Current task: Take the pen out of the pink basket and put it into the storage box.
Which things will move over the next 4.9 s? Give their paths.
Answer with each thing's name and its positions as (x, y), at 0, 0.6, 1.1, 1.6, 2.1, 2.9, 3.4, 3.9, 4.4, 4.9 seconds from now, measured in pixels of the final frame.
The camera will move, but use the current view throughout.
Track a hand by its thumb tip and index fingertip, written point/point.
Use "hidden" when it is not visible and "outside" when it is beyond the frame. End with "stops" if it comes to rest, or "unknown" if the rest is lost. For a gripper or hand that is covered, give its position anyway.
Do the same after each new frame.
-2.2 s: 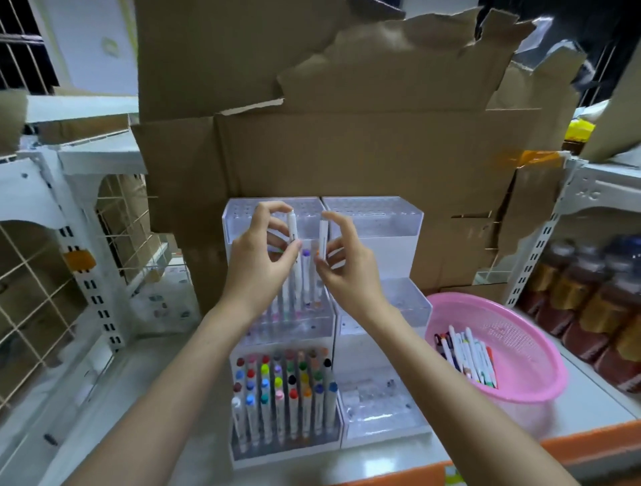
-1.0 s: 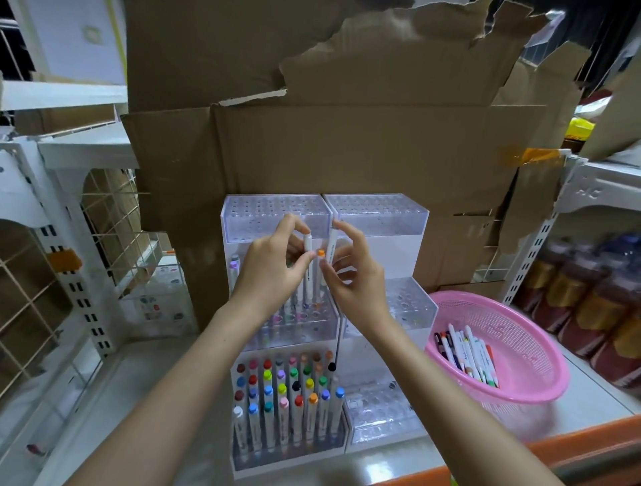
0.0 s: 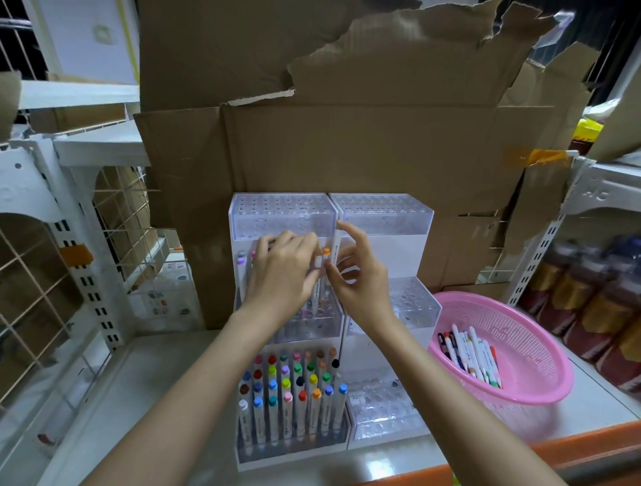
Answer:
white pen: (335, 251) (334, 255) (330, 259) (327, 273) (327, 282) hidden hidden hidden hidden hidden
white pen: hidden hidden hidden hidden hidden hidden hidden hidden (472, 337) (487, 304)
white pen: hidden hidden hidden hidden hidden hidden hidden hidden (485, 340) (504, 306)
left hand: (321, 266)/(314, 258) (303, 278)/(311, 251) (299, 279)/(309, 252) (300, 278)/(311, 250) (312, 275)/(314, 252) (508, 345)/(498, 335) (470, 346)/(458, 333) (470, 350)/(462, 346) (466, 346)/(468, 344) (484, 318)/(495, 284)
right hand: (325, 260)/(339, 223) (327, 265)/(335, 227) (326, 269)/(329, 229) (327, 283)/(327, 248) (326, 278)/(329, 250) (504, 342)/(501, 328) (475, 344)/(472, 338) (485, 350)/(483, 345) (488, 346)/(479, 325) (507, 323)/(497, 283)

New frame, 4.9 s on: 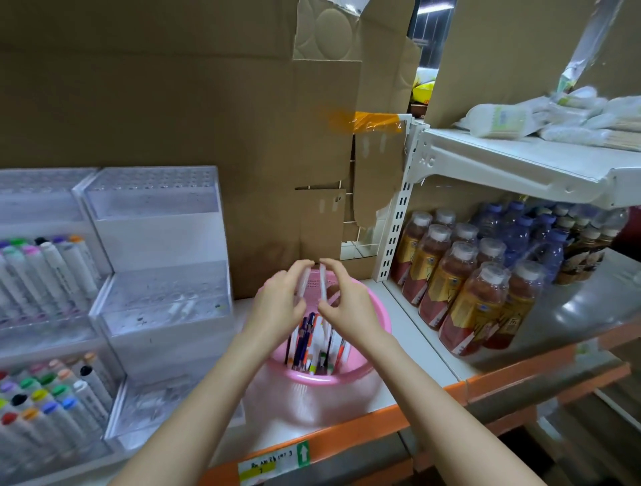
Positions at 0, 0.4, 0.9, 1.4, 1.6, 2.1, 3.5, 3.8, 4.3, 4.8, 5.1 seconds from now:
white pen: (302, 285) (195, 242) outside outside outside outside outside stops
white pen: (324, 285) (239, 240) (22, 235) outside outside outside outside outside outside outside outside
left hand: (300, 299)/(313, 262) (199, 258)/(203, 205) outside outside outside outside outside outside outside outside (145, 339)/(146, 296)
right hand: (325, 302)/(318, 261) (230, 261)/(225, 207) outside outside outside outside outside outside outside (29, 310)/(39, 256) (164, 317)/(177, 271)

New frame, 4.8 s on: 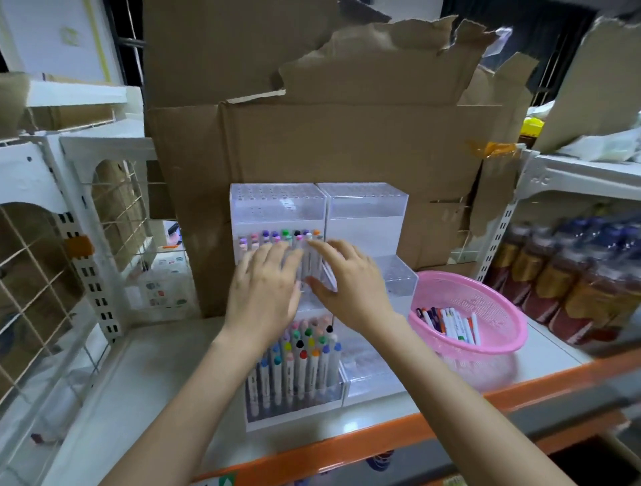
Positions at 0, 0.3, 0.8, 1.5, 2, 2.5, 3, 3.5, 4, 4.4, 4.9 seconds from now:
white pen with orange ends: hidden hidden hidden hidden hidden (436, 309) (449, 293) (447, 253) (329, 238) (277, 230) (267, 242)
white pen with dark green ends: hidden hidden hidden hidden hidden (459, 316) (463, 295) (459, 263) (355, 233) (297, 235) (285, 236)
left hand: (293, 290)/(294, 255) (380, 304)/(378, 273) (469, 316)/(462, 311) (437, 315)/(434, 308) (440, 319)/(440, 313) (443, 314)/(439, 289) (453, 301)/(459, 278) (447, 260)/(455, 233) (334, 235)/(331, 204) (281, 229)/(278, 197) (273, 240)/(268, 209)
right hand: (309, 279)/(312, 241) (389, 289)/(392, 256) (474, 307)/(475, 282) (458, 320)/(454, 309) (459, 322)/(460, 318) (461, 314)/(456, 298) (466, 304)/(456, 275) (456, 275)/(458, 239) (352, 241)/(353, 200) (293, 240)/(294, 201) (280, 239)/(286, 203)

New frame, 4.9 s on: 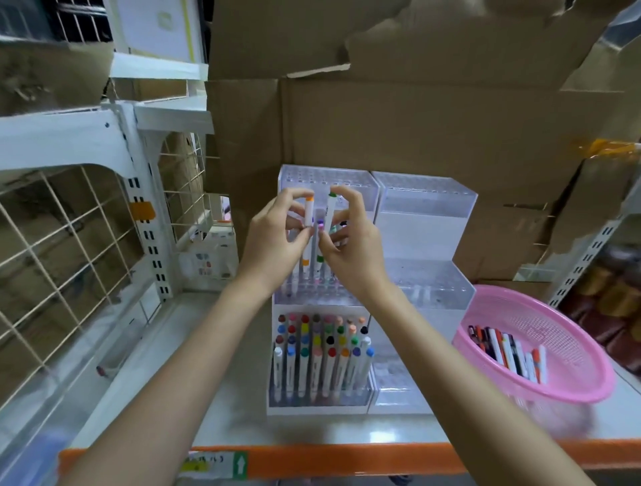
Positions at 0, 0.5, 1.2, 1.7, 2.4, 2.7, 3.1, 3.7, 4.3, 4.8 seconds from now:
white pen with orange ends: (307, 228) (308, 236) (308, 254) stops
white pen with dark green ends: (327, 224) (326, 230) (324, 234) (326, 237) (319, 255) stops
left hand: (314, 227)/(312, 193) (315, 228)/(309, 206) (314, 235)/(311, 223) (310, 251)/(307, 235) (296, 246)/(305, 227) (294, 247)/(305, 226) (302, 242)/(306, 227) (445, 280)/(448, 252) (515, 334)/(511, 322) (506, 352)/(500, 337)
right hand: (322, 227)/(332, 189) (320, 235)/(328, 196) (320, 240)/(325, 198) (320, 243)/(327, 202) (313, 261)/(318, 225) (325, 245)/(323, 230) (319, 245)/(322, 225) (463, 269)/(474, 237) (538, 337)/(537, 318) (523, 349)/(524, 345)

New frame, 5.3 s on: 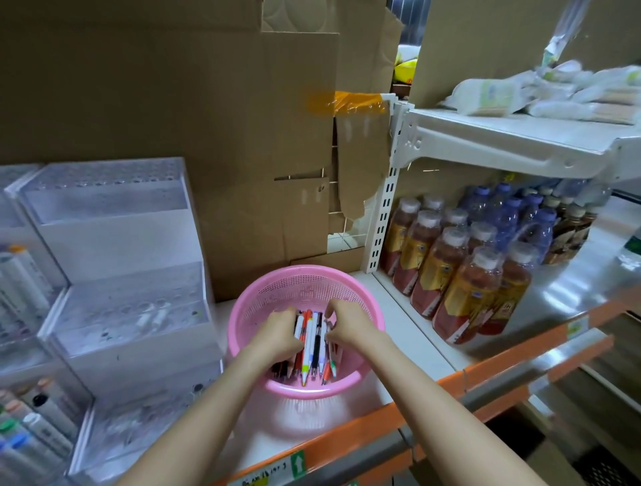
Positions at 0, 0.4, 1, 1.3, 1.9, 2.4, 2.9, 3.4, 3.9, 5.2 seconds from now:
white pen with brown band: (297, 329) (298, 328) (303, 308) (301, 290) (177, 252) outside outside outside outside outside
white pen with light green ends: (330, 332) (326, 337) (323, 314) (317, 303) (224, 258) (46, 240) outside outside outside outside
left hand: (303, 338)/(304, 319) (309, 333)/(307, 312) (307, 312)/(311, 278) (304, 293)/(312, 256) (190, 251)/(178, 207) outside outside outside outside outside
right hand: (332, 332)/(327, 317) (323, 347)/(324, 318) (317, 320)/(315, 292) (312, 306)/(307, 276) (219, 253)/(214, 215) (37, 230)/(25, 185) outside outside outside outside

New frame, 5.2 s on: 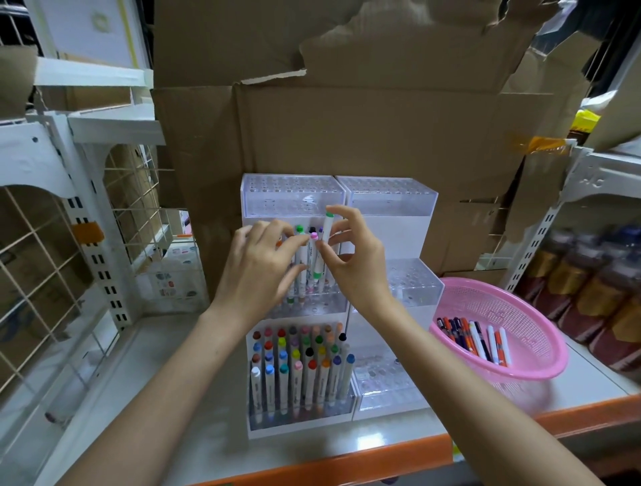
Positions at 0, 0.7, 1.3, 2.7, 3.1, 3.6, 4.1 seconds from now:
white pen with light green ends: (324, 243) (317, 252) (314, 267) (312, 265) hidden hidden hidden
left hand: (300, 266)/(299, 234) (289, 267)/(296, 236) (287, 271)/(296, 236) (490, 308)/(493, 279) (487, 330)/(478, 315) (489, 346)/(477, 329) (478, 334)/(478, 321)
right hand: (317, 240)/(327, 210) (315, 251)/(318, 216) (310, 270)/(316, 235) (496, 307)/(488, 285) (502, 329)/(493, 319) (499, 337)/(492, 328) (491, 338)/(489, 324)

